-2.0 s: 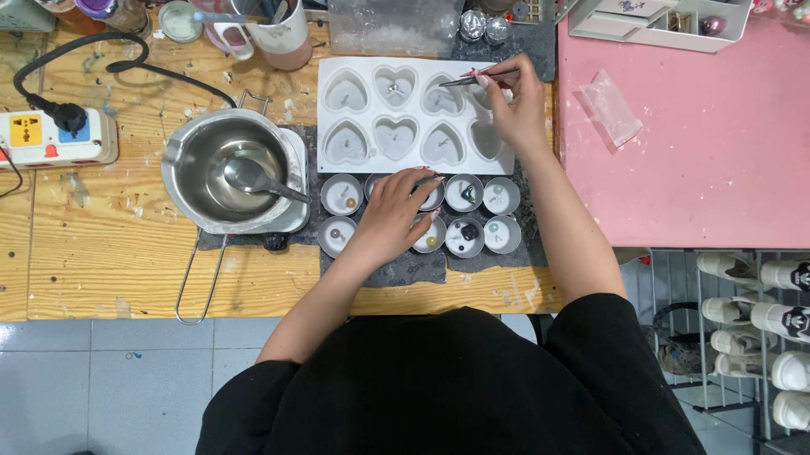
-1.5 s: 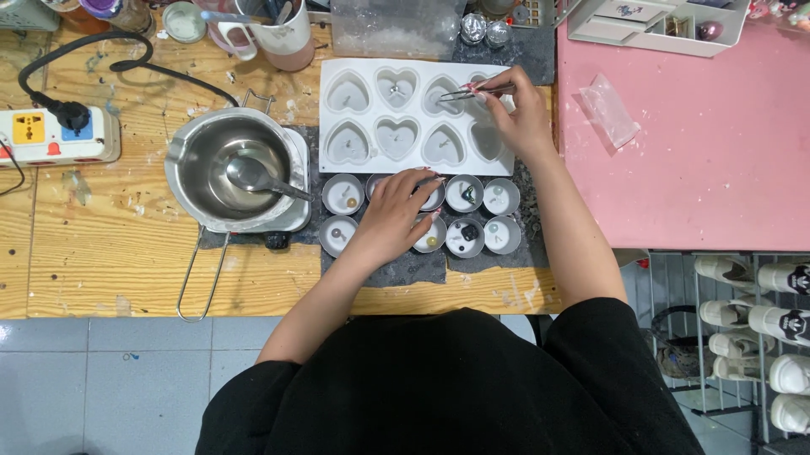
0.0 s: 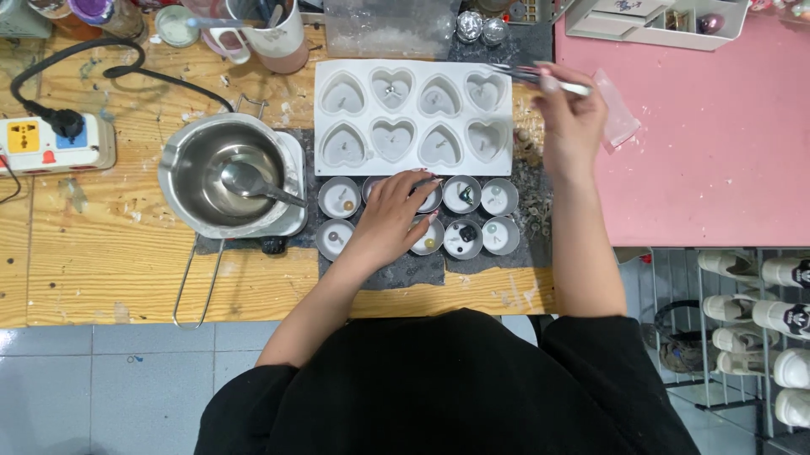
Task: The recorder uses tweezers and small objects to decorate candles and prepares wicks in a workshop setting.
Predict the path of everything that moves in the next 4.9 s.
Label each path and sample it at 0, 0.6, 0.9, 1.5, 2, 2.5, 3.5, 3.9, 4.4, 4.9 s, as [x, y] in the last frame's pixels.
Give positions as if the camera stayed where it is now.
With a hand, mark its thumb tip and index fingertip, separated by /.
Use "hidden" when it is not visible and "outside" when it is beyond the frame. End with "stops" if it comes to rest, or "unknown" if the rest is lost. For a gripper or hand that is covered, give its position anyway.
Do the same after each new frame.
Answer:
metal tweezers: [539, 78] [478, 129] [471, 143] [467, 140] [461, 143] [461, 144] [459, 147] [458, 148] [458, 146] [456, 154]
right hand: [542, 81]/[546, 74] [481, 132]/[492, 119] [470, 141]/[476, 139] [465, 142]/[473, 130] [458, 146]/[466, 134] [458, 146]/[464, 136] [455, 149]/[461, 139] [453, 149]/[459, 140] [455, 148]/[460, 138] [452, 155]/[458, 145]

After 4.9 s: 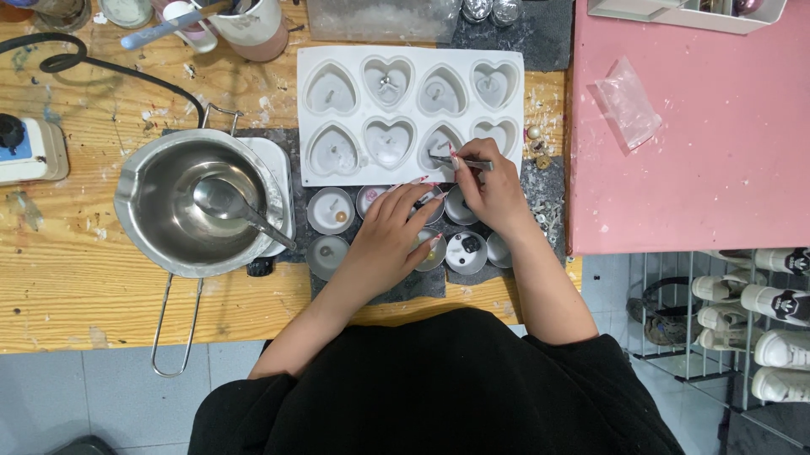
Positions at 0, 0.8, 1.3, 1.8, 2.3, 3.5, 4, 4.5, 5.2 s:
metal tweezers: [461, 162] [470, 160] [475, 160] [483, 155] [484, 149] [478, 145] [482, 152] [494, 152] [306, 191]
left hand: [435, 243]/[437, 198] [433, 244]/[438, 197] [435, 242]/[439, 196] [435, 243]/[439, 197] [435, 244]/[439, 197] [435, 241]/[439, 195] [434, 242]/[438, 197] [432, 243]/[436, 198] [351, 312]/[364, 287]
right hand: [456, 163]/[463, 152] [465, 160]/[474, 151] [471, 159]/[481, 151] [478, 154]/[488, 147] [479, 148]/[490, 142] [473, 145]/[481, 139] [475, 148]/[486, 143] [495, 145]/[506, 141] [322, 197]/[304, 181]

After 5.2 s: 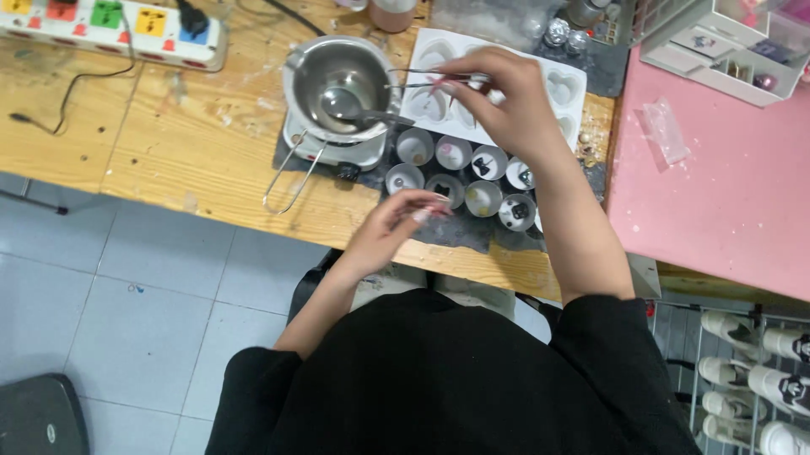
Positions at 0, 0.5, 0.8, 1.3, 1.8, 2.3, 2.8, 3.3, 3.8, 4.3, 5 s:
metal tweezers: [439, 78] [378, 74] [384, 72] [421, 66] [433, 95] [434, 117] [435, 119] [427, 118] [432, 106] [457, 96] [438, 113]
left hand: [425, 215]/[438, 197] [288, 185]/[317, 169] [286, 183]/[309, 162] [275, 178]/[300, 151] [281, 178]/[296, 150] [299, 166]/[286, 139] [290, 159]/[305, 148] [286, 159]/[307, 146] [288, 161]/[307, 145] [289, 161]/[312, 146] [292, 162]/[317, 151]
right hand: [448, 85]/[441, 69] [386, 81]/[383, 71] [391, 76]/[388, 68] [443, 68]/[435, 55] [458, 108]/[445, 88] [442, 134]/[438, 109] [440, 133]/[431, 112] [439, 130]/[426, 111] [445, 118]/[435, 102] [471, 108]/[461, 88] [455, 131]/[447, 106]

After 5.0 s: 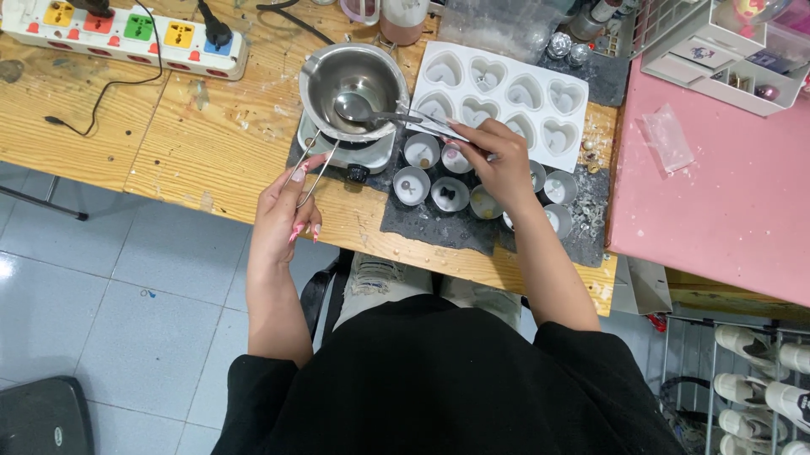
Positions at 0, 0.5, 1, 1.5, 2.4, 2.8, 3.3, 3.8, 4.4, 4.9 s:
metal tweezers: [443, 129] [451, 128] [670, 165] [735, 202] [798, 177] stops
small clear zip bag: [666, 139] [666, 139] [666, 139] [666, 139] [707, 111] [583, 159] [559, 160] [557, 160] [554, 166] [550, 171]
steel melting pot with wire handle: [353, 91] [354, 90] [361, 88] [386, 98] [397, 92] stops
metal spoon: [364, 110] [363, 109] [370, 106] [393, 112] [406, 108] stops
left hand: [300, 168]/[325, 159] [304, 171]/[327, 159] [317, 177]/[344, 168] [340, 194]/[357, 180] [483, 242]/[492, 215] [575, 203]/[635, 132] [558, 190]/[595, 130] [556, 191]/[585, 128] [559, 191]/[585, 133] [555, 194]/[590, 137]
right hand: [458, 146]/[452, 122] [455, 144]/[447, 129] [625, 187]/[627, 173] [636, 205]/[644, 208] [695, 154]/[698, 147] [610, 157]/[611, 144] [638, 145]/[639, 135] [594, 174]/[606, 165] [579, 174]/[588, 161] [573, 179]/[569, 162]

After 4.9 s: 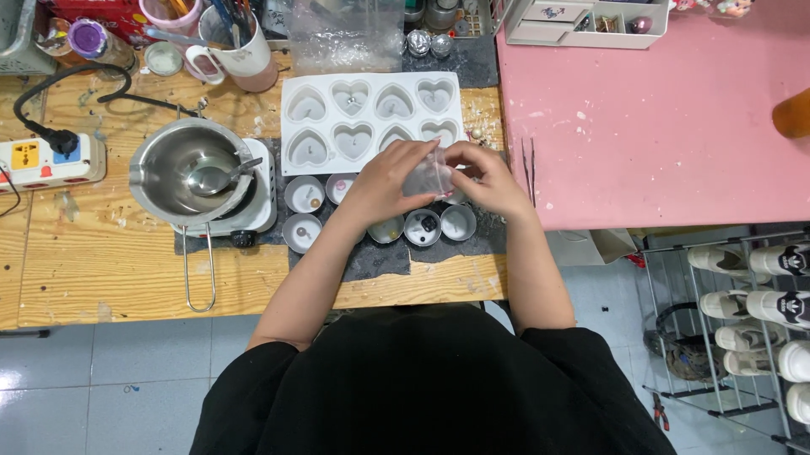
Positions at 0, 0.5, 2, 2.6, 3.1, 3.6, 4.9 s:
small clear zip bag: [428, 176] [424, 170] [417, 163] [417, 158] [426, 169] [417, 170] [409, 168]
left hand: [433, 200]/[440, 138] [431, 193]/[435, 136] [430, 188]/[432, 128] [431, 184]/[428, 123] [436, 195]/[437, 132] [440, 197]/[440, 137] [411, 163]/[429, 146]
right hand: [452, 178]/[441, 163] [486, 148]/[479, 136] [467, 146]/[458, 132] [476, 130]/[481, 124] [450, 161]/[443, 152] [473, 143]/[476, 137] [473, 166]/[477, 152]

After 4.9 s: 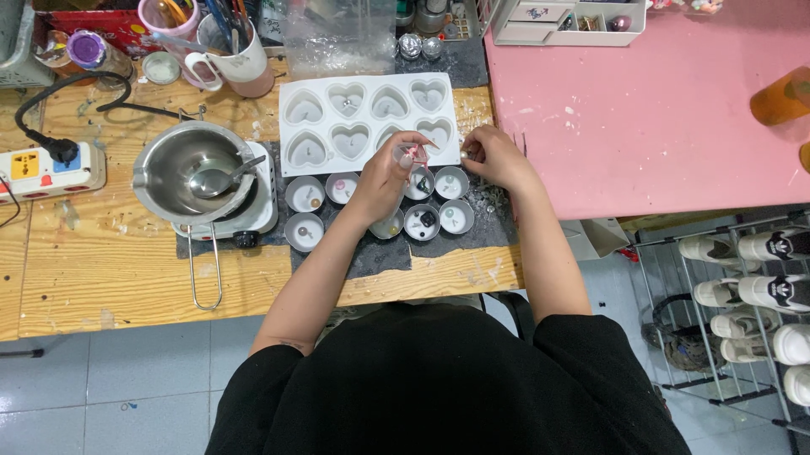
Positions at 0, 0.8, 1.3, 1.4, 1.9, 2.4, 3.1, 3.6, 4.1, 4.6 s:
left hand: [407, 156]/[423, 141] [409, 157]/[424, 143] [408, 159]/[428, 144] [408, 159]/[428, 144] [410, 162]/[425, 144] [418, 167]/[419, 141] [426, 162]/[421, 135] stops
right hand: [466, 162]/[468, 148] [473, 133]/[480, 121] [467, 119]/[466, 113] [483, 104]/[492, 88] [466, 134]/[475, 128] [430, 165]/[424, 148] [476, 150]/[480, 141] [486, 138]/[488, 129] [485, 141]/[488, 137] [478, 143]/[488, 138]

